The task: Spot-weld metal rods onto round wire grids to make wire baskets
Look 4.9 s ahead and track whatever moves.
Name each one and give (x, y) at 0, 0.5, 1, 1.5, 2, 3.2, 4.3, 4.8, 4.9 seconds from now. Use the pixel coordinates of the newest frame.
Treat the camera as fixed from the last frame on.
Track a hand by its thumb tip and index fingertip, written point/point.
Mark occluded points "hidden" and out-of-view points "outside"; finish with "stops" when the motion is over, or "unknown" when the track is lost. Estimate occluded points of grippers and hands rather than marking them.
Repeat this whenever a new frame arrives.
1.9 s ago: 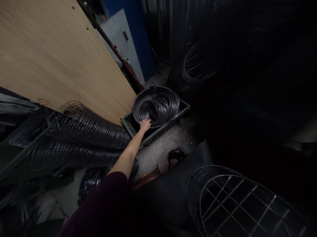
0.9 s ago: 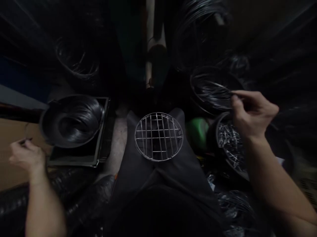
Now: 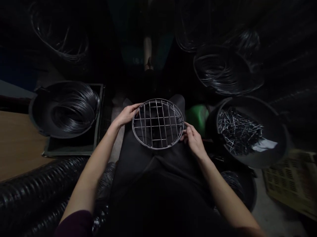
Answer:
round wire grid basket: (158, 124) (159, 124) (160, 123) (166, 120) (158, 120) (162, 121) (142, 122) (154, 111) (157, 108)
left hand: (143, 108)/(144, 104) (142, 109)/(145, 103) (143, 110)/(145, 105) (143, 111)/(145, 105) (135, 109)/(137, 103) (144, 111)/(146, 105) (147, 103)/(147, 88) unknown
right hand: (188, 127)/(183, 122) (180, 127)/(179, 120) (179, 133)/(179, 128) (162, 147)/(178, 131) (183, 133)/(181, 126) (172, 147)/(178, 131) (223, 114)/(225, 114) (234, 111)/(231, 110) (229, 114)/(228, 112)

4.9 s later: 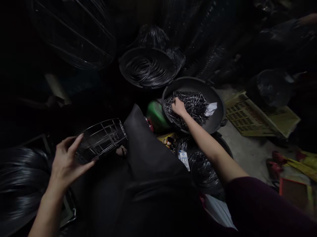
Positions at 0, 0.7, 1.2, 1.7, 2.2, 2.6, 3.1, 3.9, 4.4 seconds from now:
round wire grid basket: (101, 140) (102, 142) (88, 139) (68, 130) (66, 127) (62, 131) (59, 125) (58, 120) (70, 140)
short metal rod: (173, 101) (123, 135) (88, 146) (68, 138) (61, 131) (54, 128) hidden hidden hidden
left hand: (94, 157)/(78, 134) (103, 156)/(87, 136) (88, 155)/(72, 137) (77, 147)/(53, 129) (70, 141)/(44, 122) (67, 140)/(42, 124) (61, 132)/(36, 114) (54, 141)/(14, 133) (78, 150)/(57, 132)
right hand: (172, 104)/(172, 102) (129, 138)/(132, 135) (95, 149)/(88, 144) (76, 141)/(71, 138) (70, 133)/(64, 131) (67, 133)/(61, 128) (63, 117)/(71, 115) (128, 143)/(131, 147) (73, 150)/(85, 145)

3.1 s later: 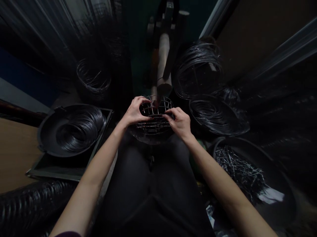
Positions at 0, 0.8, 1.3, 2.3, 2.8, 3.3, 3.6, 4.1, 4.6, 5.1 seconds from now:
round wire grid basket: (155, 115) (151, 111) (157, 128) (156, 123) (154, 120) (154, 115) (155, 111) (149, 106) (151, 108) (153, 111)
short metal rod: hidden hidden (157, 134) (155, 121) (154, 116) hidden hidden hidden hidden hidden
left hand: (150, 119)/(149, 103) (141, 121)/(127, 104) (151, 137)/(154, 119) (151, 129)/(151, 113) (151, 125)/(150, 109) (150, 117)/(149, 102) (151, 110)/(148, 93) (138, 126)/(128, 117) unknown
right hand: (164, 114)/(165, 114) (182, 159)/(179, 163) (158, 136)/(160, 138) (159, 126)/(156, 122) (160, 124)/(157, 118) (162, 114)/(164, 114) (165, 108)/(167, 106) (218, 165)/(220, 166) (235, 161)/(239, 156) (217, 149)/(220, 153)

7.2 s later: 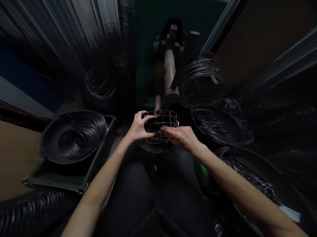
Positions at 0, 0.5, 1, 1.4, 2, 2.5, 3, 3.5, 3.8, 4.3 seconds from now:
round wire grid basket: (161, 126) (159, 124) (158, 119) (157, 116) (155, 131) (162, 129) (162, 127) (159, 130) (160, 126) (158, 119)
short metal rod: hidden hidden hidden hidden (155, 140) (160, 132) (161, 129) (160, 125) hidden hidden
left hand: (154, 134)/(155, 117) (155, 127)/(154, 112) (155, 118)/(153, 102) (146, 127)/(133, 108) (150, 138)/(148, 120) (157, 137)/(155, 123) (158, 134)/(157, 121) (158, 132)/(155, 114) (159, 129)/(154, 108) (158, 121)/(153, 101)
right hand: (166, 131)/(160, 128) (169, 124)/(171, 124) (171, 114)/(172, 115) (187, 163)/(184, 168) (159, 139)/(158, 140) (168, 137)/(161, 130) (168, 134)/(162, 129) (166, 131)/(162, 128) (168, 127)/(166, 125) (167, 118)/(167, 117)

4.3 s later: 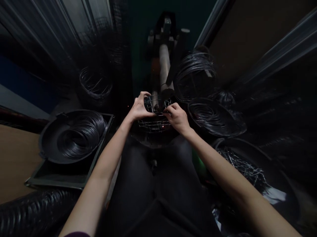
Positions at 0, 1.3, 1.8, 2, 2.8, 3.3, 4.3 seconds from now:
round wire grid basket: (156, 115) (155, 111) (152, 107) (151, 106) (160, 124) (162, 129) (157, 123)
short metal rod: hidden hidden hidden hidden (219, 138) (160, 133) (156, 120)
left hand: (155, 116)/(150, 96) (143, 123)/(132, 100) (141, 124)/(133, 101) (141, 124)/(135, 101) (147, 135)/(136, 112) (157, 139)/(157, 125) (153, 128)/(153, 113)
right hand: (164, 113)/(164, 112) (217, 137)/(216, 143) (218, 160)/(219, 161) (231, 157)/(229, 156) (217, 142)/(216, 141) (161, 138)/(161, 132) (161, 125)/(157, 122)

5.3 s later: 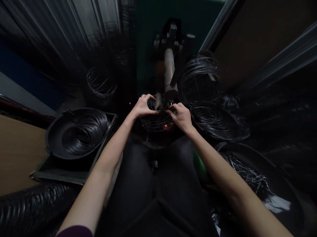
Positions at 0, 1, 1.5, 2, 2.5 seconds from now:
round wire grid basket: (158, 115) (156, 125) (159, 125) (159, 123) (158, 122)
short metal rod: hidden (159, 134) (158, 126) (159, 122) hidden
left hand: (157, 114)/(154, 101) (150, 135)/(151, 119) (153, 131)/(155, 117) (155, 128)/(157, 113) (156, 125)/(156, 110)
right hand: (167, 110)/(168, 110) (165, 138)/(164, 136) (163, 130)/(159, 127) (164, 127)/(161, 124) (167, 122)/(166, 121)

